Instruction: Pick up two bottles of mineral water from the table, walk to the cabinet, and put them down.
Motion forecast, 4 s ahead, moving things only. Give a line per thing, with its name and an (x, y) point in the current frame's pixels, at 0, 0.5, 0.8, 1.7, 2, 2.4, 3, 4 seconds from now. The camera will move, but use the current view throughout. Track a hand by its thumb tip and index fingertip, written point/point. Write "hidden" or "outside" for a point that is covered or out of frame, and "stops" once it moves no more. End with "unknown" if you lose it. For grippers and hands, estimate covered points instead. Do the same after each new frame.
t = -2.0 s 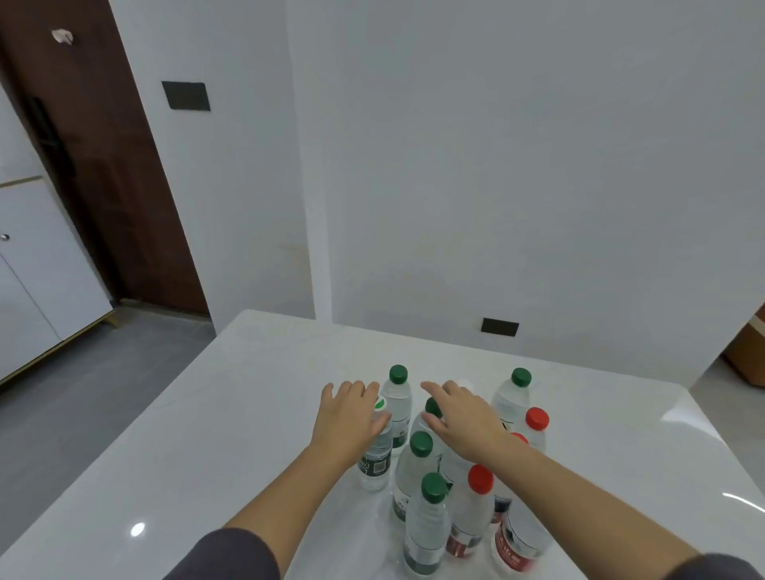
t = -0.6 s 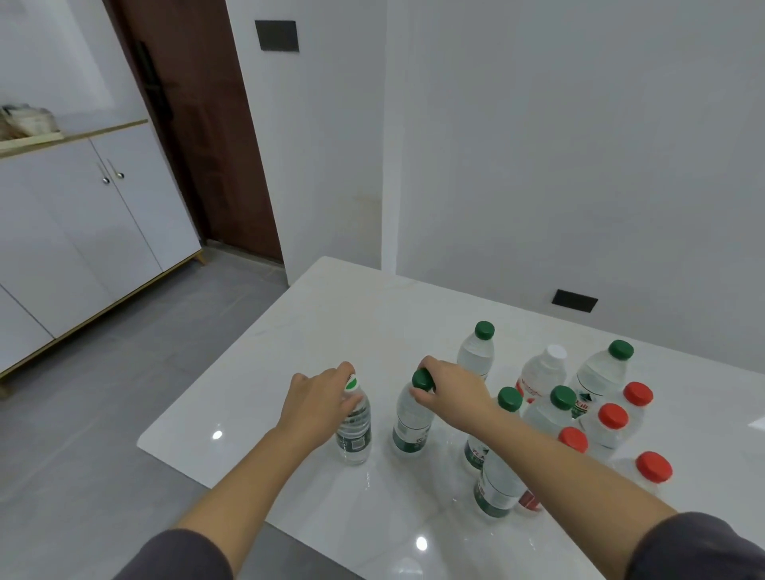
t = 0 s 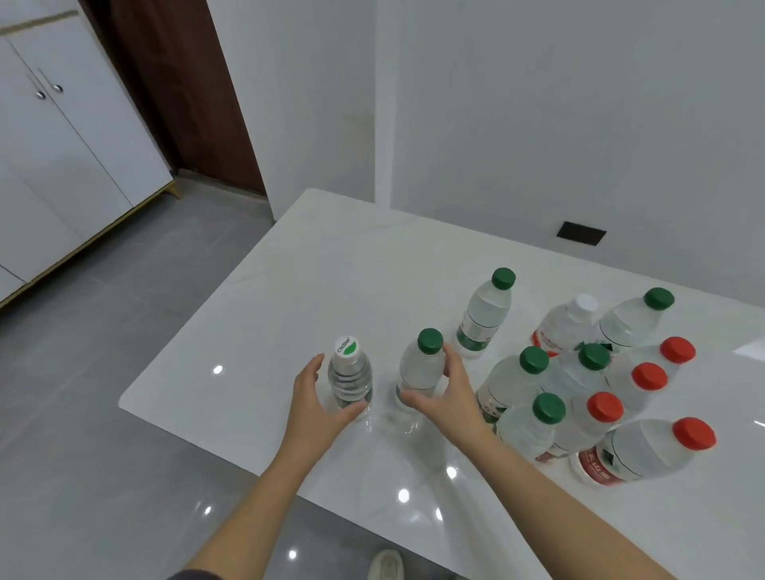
white-capped water bottle with dark green label: (350, 378) (349, 386) (348, 384) (116, 3) hidden hidden hidden outside
green-capped water bottle with green and white label: (421, 370) (424, 373) (426, 372) outside outside (367, 27) outside outside
left hand: (366, 404)/(326, 357) (379, 405)/(344, 382) (374, 406)/(348, 388) (325, 242)/(209, 174) (226, 273)/(53, 208) outside outside outside
right hand: (399, 394)/(436, 342) (391, 402)/(416, 370) (397, 400)/(416, 380) (493, 216)/(579, 128) (482, 227)/(550, 109) (271, 314)/(328, 179) outside outside

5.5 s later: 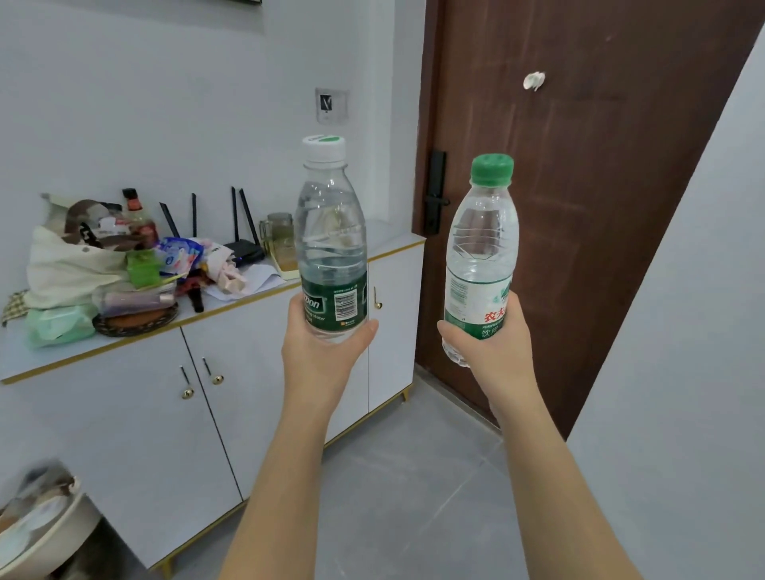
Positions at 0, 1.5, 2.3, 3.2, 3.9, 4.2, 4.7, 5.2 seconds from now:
white-capped water bottle with dark green label: (331, 243) (395, 183) (394, 204) (382, 201) (367, 194) stops
green-capped water bottle with green and white label: (480, 258) (439, 185) (414, 204) (397, 202) (380, 193) (376, 192) stops
left hand: (376, 323)/(329, 286) (408, 216)/(389, 205) (400, 234)/(386, 225) (389, 232)/(377, 224) (373, 220)/(360, 217) stops
right hand: (441, 329)/(471, 296) (425, 216)/(437, 200) (405, 233)/(410, 221) (394, 233)/(399, 221) (380, 221)/(387, 216) (380, 216)/(382, 220) stops

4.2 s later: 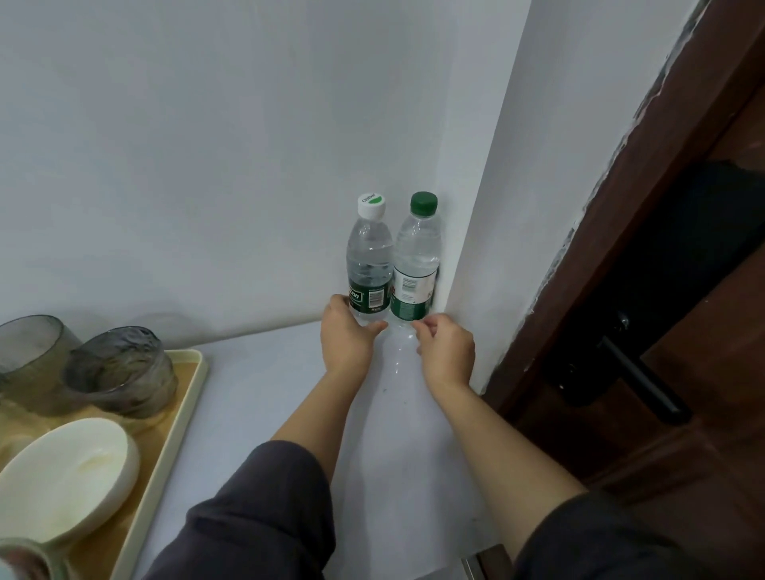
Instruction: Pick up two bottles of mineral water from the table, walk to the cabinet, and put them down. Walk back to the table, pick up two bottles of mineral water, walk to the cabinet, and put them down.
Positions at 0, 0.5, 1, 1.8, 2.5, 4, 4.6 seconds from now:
white-capped water bottle with dark green label: (369, 258) (368, 254) (366, 256) (383, 301) hidden hidden hidden
green-capped water bottle with green and white label: (416, 261) (413, 254) (412, 255) (433, 292) hidden hidden hidden
left hand: (385, 321)/(355, 306) (382, 315)/(354, 304) (382, 316)/(350, 300) (384, 577)/(305, 503) outside unknown
right hand: (416, 321)/(421, 329) (408, 311)/(417, 318) (404, 317)/(418, 314) (422, 524)/(436, 436) outside unknown

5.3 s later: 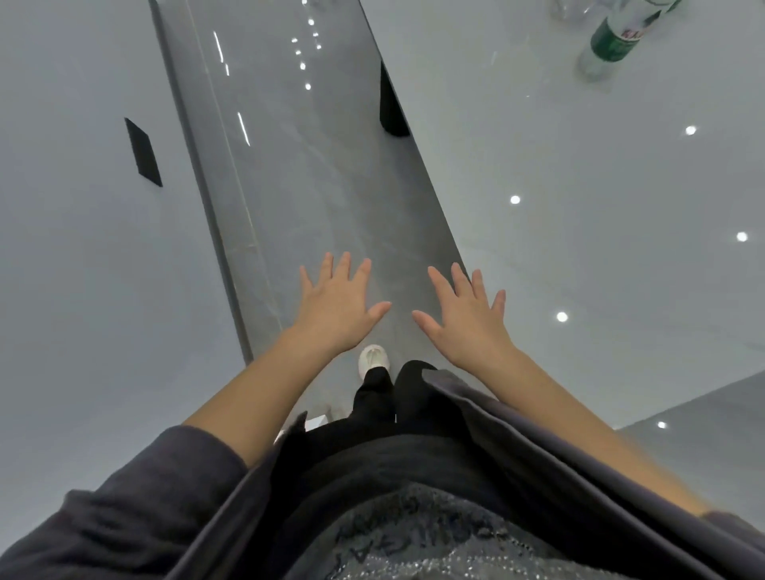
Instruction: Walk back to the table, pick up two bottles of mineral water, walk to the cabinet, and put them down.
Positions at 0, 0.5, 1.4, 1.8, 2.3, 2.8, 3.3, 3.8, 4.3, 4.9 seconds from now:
green-capped water bottle with green and white label: hidden outside outside outside outside (487, 36) (377, 202) (323, 436) hidden hidden
white-capped water bottle with red and white label: (571, 8) (571, 8) (571, 8) outside (567, 5) (489, 99) (324, 276) (125, 505) hidden hidden
left hand: (387, 295)/(363, 253) (369, 149)/(353, 117) outside outside outside (459, 43)/(479, 38) (339, 193)/(366, 201) (255, 363)/(296, 398) unknown
right hand: (416, 307)/(435, 263) (411, 150)/(435, 122) outside/(581, 13) outside outside (462, 56)/(484, 87) (326, 227)/(332, 238) (204, 379)/(191, 441) unknown

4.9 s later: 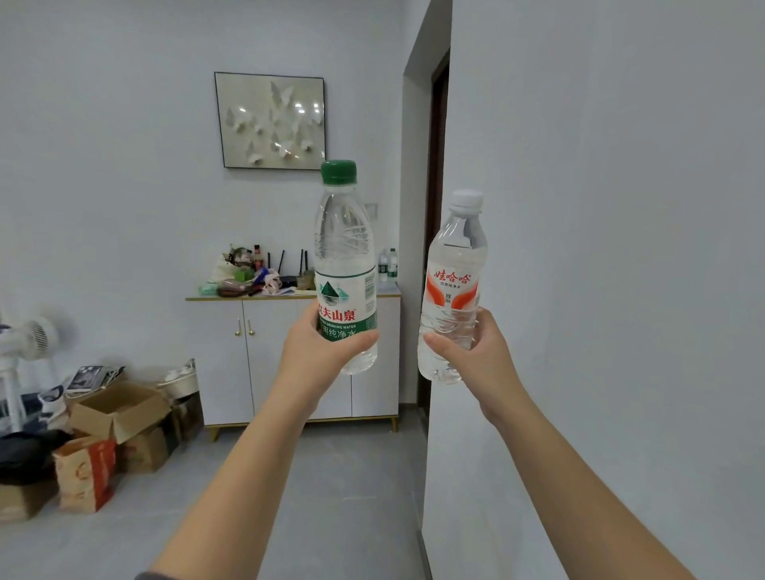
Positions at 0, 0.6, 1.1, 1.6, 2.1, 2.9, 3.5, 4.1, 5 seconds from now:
green-capped water bottle with green and white label: (345, 269) (348, 252) (343, 241) (338, 238) (342, 250) (355, 255) (363, 274) stops
white-capped water bottle with red and white label: (453, 287) (412, 261) (394, 244) (379, 240) (371, 249) (384, 249) (382, 271) (378, 271) (375, 268)
left hand: (376, 335)/(353, 301) (370, 294)/(354, 273) (361, 270)/(349, 255) (351, 258)/(343, 247) (350, 265)/(344, 255) (365, 264)/(359, 257) (370, 278)/(365, 274) stops
right hand: (426, 333)/(450, 306) (393, 292)/(409, 269) (381, 266)/(393, 249) (367, 258)/(374, 245) (360, 263)/(368, 252) (376, 258)/(383, 251) (376, 279)/(382, 272) (374, 279)/(378, 273) (372, 275)/(380, 279)

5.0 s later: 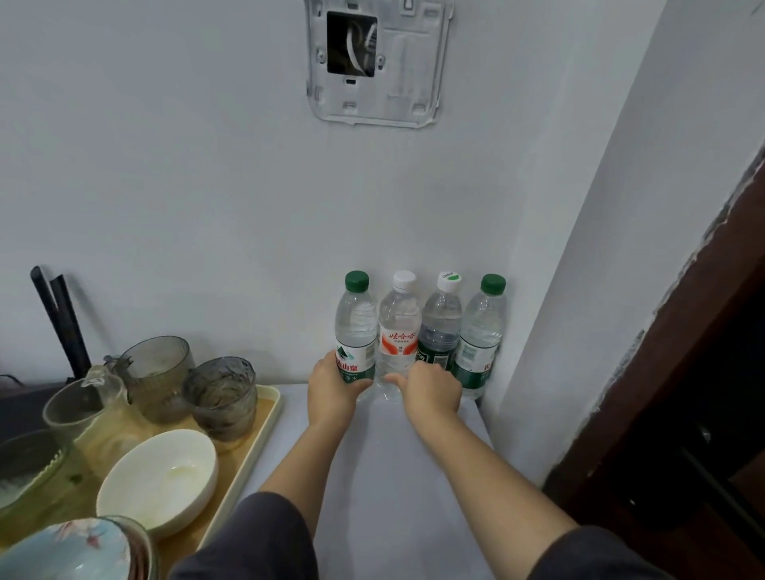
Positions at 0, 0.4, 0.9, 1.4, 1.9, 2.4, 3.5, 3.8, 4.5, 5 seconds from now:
left hand: (372, 382)/(352, 363) (372, 383)/(354, 363) (371, 390)/(336, 358) outside/(339, 521) outside outside unknown
right hand: (385, 373)/(416, 385) (388, 373)/(418, 389) (402, 391)/(423, 397) (437, 561)/(433, 479) outside outside unknown

